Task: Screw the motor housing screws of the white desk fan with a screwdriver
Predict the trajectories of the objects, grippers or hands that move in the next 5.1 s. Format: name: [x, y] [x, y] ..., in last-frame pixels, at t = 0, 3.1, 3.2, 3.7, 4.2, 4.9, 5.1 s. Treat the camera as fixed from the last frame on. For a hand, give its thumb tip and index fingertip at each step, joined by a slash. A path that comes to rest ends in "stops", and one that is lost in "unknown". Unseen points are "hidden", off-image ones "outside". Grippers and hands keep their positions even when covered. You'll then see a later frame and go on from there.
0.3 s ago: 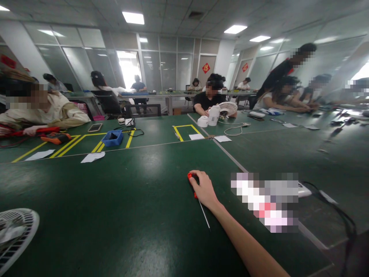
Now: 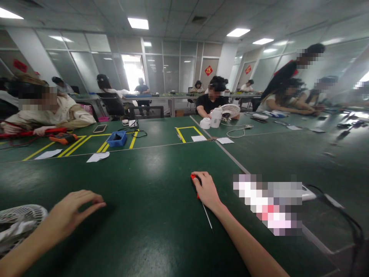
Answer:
white desk fan grille with black motor: [17, 226] hidden [105, 191] [143, 186] [160, 188] [162, 186] [164, 186]
right hand: [196, 177]/[190, 174] [184, 194]/[177, 194] [184, 193]/[178, 193] [187, 191]/[181, 192] [192, 184]/[189, 182] [195, 181]/[195, 178] [191, 188]/[190, 183]

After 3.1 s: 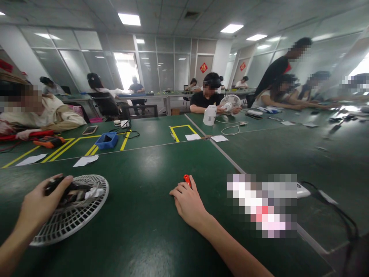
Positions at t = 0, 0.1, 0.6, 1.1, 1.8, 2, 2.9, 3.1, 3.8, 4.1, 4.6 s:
white desk fan grille with black motor: hidden [90, 197] [130, 192] [145, 193] [147, 192] [148, 192] [142, 193] [141, 193] [142, 192] [143, 190] [142, 188]
right hand: [176, 197]/[169, 197] [176, 196]/[169, 195] [178, 194]/[173, 195] [183, 186]/[180, 184] [186, 184]/[185, 181] [180, 192]/[178, 187] [165, 207]/[160, 201] [164, 209]/[159, 205] [164, 199]/[157, 186] stops

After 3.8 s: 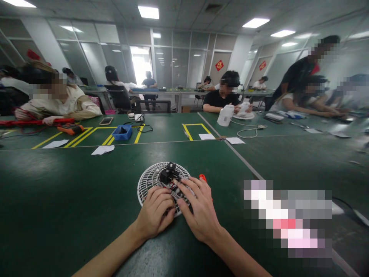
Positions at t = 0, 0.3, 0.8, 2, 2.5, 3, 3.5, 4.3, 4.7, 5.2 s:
red and black screwdriver: [208, 190] [208, 190] [208, 190] [209, 200] [203, 195] [202, 189] [202, 189] [203, 184] [199, 181] [205, 202]
left hand: [171, 206]/[174, 205] [174, 206]/[174, 206] [173, 205]/[173, 209] [175, 210]/[169, 215] [175, 208]/[168, 215] [175, 207]/[166, 215] [176, 209]/[169, 211] [167, 205]/[169, 203] [159, 196]/[163, 193] [160, 199]/[166, 197]
right hand: [181, 198]/[174, 183] [180, 200]/[174, 184] [181, 200]/[175, 185] [205, 187]/[207, 167] [210, 181]/[210, 173] [215, 179]/[222, 169] [216, 180]/[225, 161] [215, 172]/[226, 163] [211, 177]/[218, 168] [210, 199]/[219, 212]

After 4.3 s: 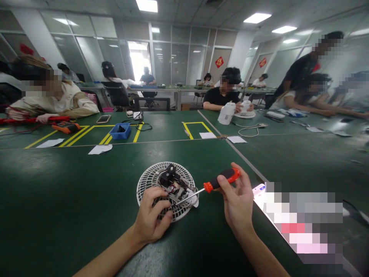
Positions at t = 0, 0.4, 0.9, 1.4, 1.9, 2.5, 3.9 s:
red and black screwdriver: [208, 188] [203, 185] [209, 208] [208, 205] [216, 212] [222, 200] [220, 201]
left hand: [168, 209]/[170, 206] [159, 199]/[163, 195] [161, 202]/[167, 200] [162, 198]/[168, 196] [169, 205]/[175, 203] [172, 191]/[173, 184] [176, 186]/[175, 182]
right hand: [219, 174]/[230, 164] [215, 180]/[222, 170] [214, 202]/[223, 215] [213, 197]/[218, 213] [220, 227]/[221, 216] [222, 199]/[225, 212] [220, 209]/[228, 204]

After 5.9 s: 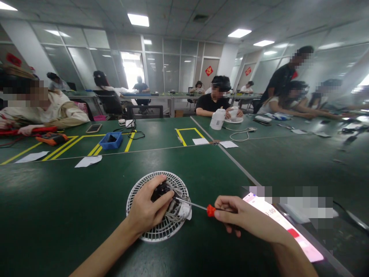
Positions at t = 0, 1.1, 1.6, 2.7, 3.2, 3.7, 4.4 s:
left hand: [165, 198]/[172, 192] [166, 198]/[172, 193] [166, 198]/[172, 193] [166, 198]/[166, 186] [166, 197]/[170, 183] [165, 194]/[164, 176] [165, 196]/[165, 179]
right hand: [210, 213]/[217, 217] [210, 218]/[217, 219] [209, 216]/[216, 213] [211, 204]/[212, 212] [212, 227]/[214, 208] [214, 219]/[218, 206] [213, 211]/[217, 208]

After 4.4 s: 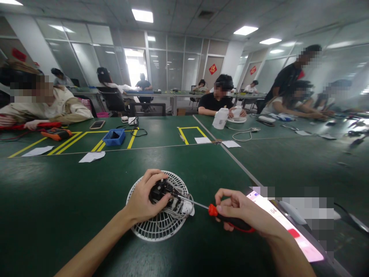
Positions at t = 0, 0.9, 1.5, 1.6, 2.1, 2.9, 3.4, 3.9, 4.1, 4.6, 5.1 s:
red and black screwdriver: [212, 210] [212, 212] [212, 211] [212, 211] [211, 210] [213, 202] [213, 202] [212, 202] [213, 200] stops
right hand: [215, 209]/[219, 206] [212, 205]/[209, 205] [212, 199]/[213, 204] [214, 207]/[212, 202] [214, 204]/[212, 198] [219, 189]/[217, 187] [220, 202]/[217, 188] [216, 193]/[211, 193] [217, 197]/[216, 189] [216, 195]/[215, 190] [218, 186]/[215, 191]

